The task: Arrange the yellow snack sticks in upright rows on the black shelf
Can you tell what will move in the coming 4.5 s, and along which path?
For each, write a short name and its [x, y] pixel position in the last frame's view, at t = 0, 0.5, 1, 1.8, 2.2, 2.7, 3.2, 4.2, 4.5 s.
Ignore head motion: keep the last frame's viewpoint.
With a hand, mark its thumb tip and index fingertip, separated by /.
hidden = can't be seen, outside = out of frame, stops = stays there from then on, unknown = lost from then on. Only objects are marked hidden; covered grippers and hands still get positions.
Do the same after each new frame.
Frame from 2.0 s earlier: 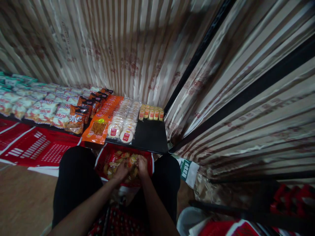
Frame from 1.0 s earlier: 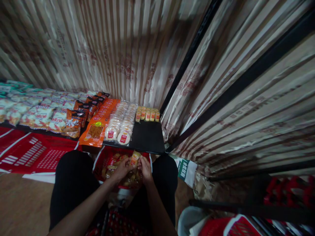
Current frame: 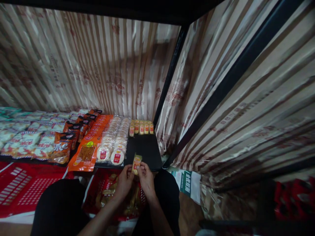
yellow snack stick packet: [137, 164] [140, 155] [140, 151] [141, 141] [139, 136] [139, 131] stops
left hand: [134, 172]/[134, 167] [136, 162]/[136, 158] [138, 158]/[137, 153] [141, 144]/[139, 142] [140, 139]/[141, 139] [139, 135]/[139, 134] [139, 136]/[139, 134] [139, 137]/[140, 135] [140, 141]/[140, 140]
right hand: [138, 167]/[138, 163] [140, 160]/[141, 156] [143, 156]/[142, 151] [143, 144]/[143, 141] [142, 139]/[142, 136] [141, 136]/[141, 132] [140, 135]/[140, 132] [141, 137]/[140, 132] [142, 142]/[140, 137]

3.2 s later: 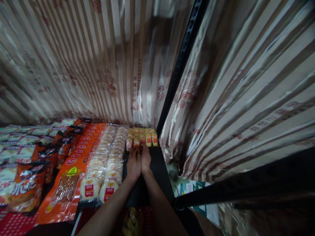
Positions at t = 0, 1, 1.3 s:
left hand: [138, 154]/[138, 150] [138, 156]/[140, 152] [140, 164]/[140, 159]
right hand: [140, 150]/[140, 146] [142, 153]/[139, 146] [143, 161]/[139, 153]

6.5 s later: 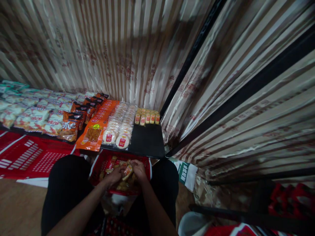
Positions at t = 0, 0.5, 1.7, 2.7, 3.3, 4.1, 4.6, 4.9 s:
yellow snack stick packet: [127, 172] [129, 169] [138, 162] [142, 154] [145, 146] [150, 135] [150, 131] [151, 128]
left hand: [128, 174]/[129, 170] [130, 171]/[129, 167] [136, 166]/[133, 164] [137, 158]/[139, 157] [141, 149]/[143, 149] [148, 140]/[150, 138] [148, 135]/[149, 133] [149, 132]/[150, 130]
right hand: [130, 161]/[130, 163] [135, 163]/[135, 161] [139, 166]/[143, 162] [145, 157]/[144, 154] [148, 148]/[148, 145] [152, 140]/[152, 135] [152, 134]/[152, 130] [153, 131]/[154, 126]

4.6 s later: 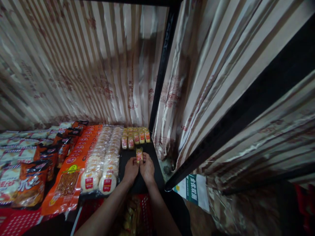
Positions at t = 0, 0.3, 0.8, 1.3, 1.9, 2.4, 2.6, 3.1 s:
yellow snack stick packet: [139, 155] [140, 151] [139, 145] [137, 143] stops
left hand: [138, 163]/[139, 159] [138, 159]/[140, 155] [139, 153]/[139, 149] [139, 150]/[140, 147] [137, 151]/[138, 147] [137, 152]/[138, 147] [137, 153]/[138, 149] [138, 164]/[141, 162]
right hand: [142, 160]/[142, 154] [143, 156]/[144, 148] [142, 150]/[143, 142] [141, 148]/[141, 140] [140, 147]/[140, 140] [140, 147]/[140, 141] [140, 148]/[141, 142] [141, 161]/[138, 157]

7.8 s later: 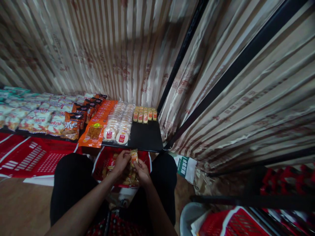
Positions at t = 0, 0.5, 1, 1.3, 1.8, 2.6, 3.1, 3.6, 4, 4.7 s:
yellow snack stick packet: [134, 157] [140, 151] [143, 143] [147, 138] [151, 131] [153, 123] [152, 121] stops
left hand: [131, 155]/[131, 154] [136, 154]/[137, 151] [140, 147]/[141, 143] [143, 141]/[145, 138] [150, 133]/[151, 131] [153, 124]/[153, 123] [151, 123]/[152, 122] [150, 122]/[151, 121] [149, 122]/[151, 121] [150, 125]/[152, 124]
right hand: [133, 161]/[133, 158] [139, 154]/[137, 153] [144, 146]/[141, 145] [148, 141]/[147, 138] [154, 134]/[153, 131] [155, 124]/[155, 122] [154, 121]/[154, 120] [153, 122]/[154, 120] [153, 122]/[152, 121] [153, 126]/[151, 124]

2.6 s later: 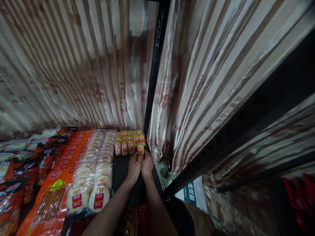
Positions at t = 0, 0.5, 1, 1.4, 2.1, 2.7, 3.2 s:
left hand: [139, 156]/[139, 153] [137, 155]/[138, 151] [135, 154]/[137, 151] [134, 154]/[136, 150] [136, 160]/[139, 156] [133, 180]/[137, 177] [127, 208]/[129, 205]
right hand: [142, 154]/[143, 150] [141, 150]/[141, 147] [140, 151]/[141, 147] [139, 152]/[139, 150] [140, 157]/[138, 155] [136, 179]/[133, 174] [130, 204]/[127, 200]

